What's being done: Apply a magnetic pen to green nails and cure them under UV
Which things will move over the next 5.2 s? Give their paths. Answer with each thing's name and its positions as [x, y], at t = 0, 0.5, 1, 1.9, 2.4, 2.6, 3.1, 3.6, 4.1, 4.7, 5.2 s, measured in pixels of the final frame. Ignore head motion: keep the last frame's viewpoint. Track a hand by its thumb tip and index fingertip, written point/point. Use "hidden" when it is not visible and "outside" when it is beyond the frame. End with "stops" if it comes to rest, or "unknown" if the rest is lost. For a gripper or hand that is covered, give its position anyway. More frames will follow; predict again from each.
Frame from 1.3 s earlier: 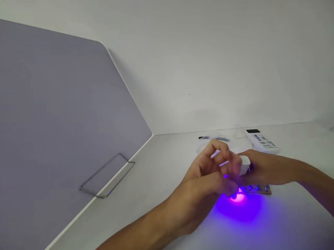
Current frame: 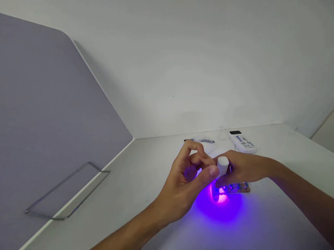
left hand: [218, 164]/[206, 167] [200, 165]/[214, 177] [205, 161]/[189, 160] [203, 147]/[200, 148] [206, 154]/[204, 139] [207, 151]/[205, 140] [205, 157]/[208, 146] [209, 155]/[208, 146] [198, 152]/[211, 156] [206, 162]/[188, 168] [208, 166]/[194, 161]

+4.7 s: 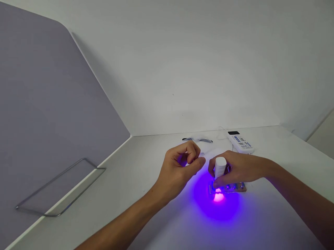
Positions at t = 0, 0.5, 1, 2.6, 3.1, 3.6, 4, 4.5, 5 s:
white handheld UV lamp: [220, 170] [220, 170] [220, 170] [217, 168] [218, 166] [217, 164] [218, 164] [217, 167] [217, 167]
left hand: [204, 160]/[186, 166] [206, 164]/[193, 159] [201, 165]/[191, 160] unknown
right hand: [214, 189]/[219, 181] [213, 189]/[218, 182] [215, 192]/[220, 181] [210, 184]/[214, 179] [210, 181]/[214, 177] [212, 176]/[218, 173] [213, 176]/[220, 173] [212, 183]/[220, 179] [212, 185]/[218, 179]

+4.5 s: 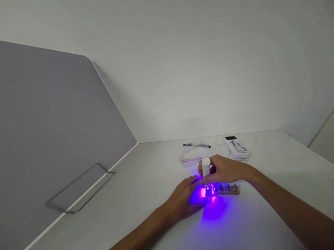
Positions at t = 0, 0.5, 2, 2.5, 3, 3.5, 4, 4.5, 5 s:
white handheld UV lamp: [206, 170] [206, 170] [206, 164] [206, 163] [206, 163] [206, 164] [205, 166] stops
left hand: [208, 200]/[211, 185] [206, 196]/[208, 186] [196, 209]/[198, 204] [196, 208]/[204, 193] [198, 211]/[205, 192] [198, 207]/[205, 193] [191, 186]/[189, 191] [192, 187]/[188, 197] [189, 192]/[189, 194]
right hand: [200, 184]/[209, 181] [200, 186]/[207, 181] [198, 175]/[205, 173] [198, 175]/[205, 172] [198, 175]/[206, 172] [200, 175]/[206, 173] [198, 179]/[205, 176] stops

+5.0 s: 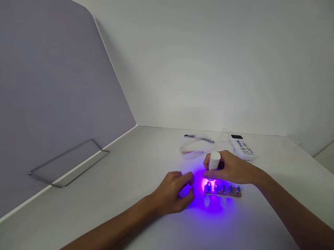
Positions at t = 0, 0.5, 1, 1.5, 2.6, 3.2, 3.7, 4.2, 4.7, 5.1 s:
left hand: [190, 188]/[191, 190] [191, 188]/[186, 194] [185, 190]/[186, 195] [186, 186]/[191, 190] [186, 187]/[189, 188] [187, 187]/[188, 188] [187, 185]/[189, 187] [187, 184]/[189, 186] [188, 180]/[195, 181] [188, 181]/[194, 182]

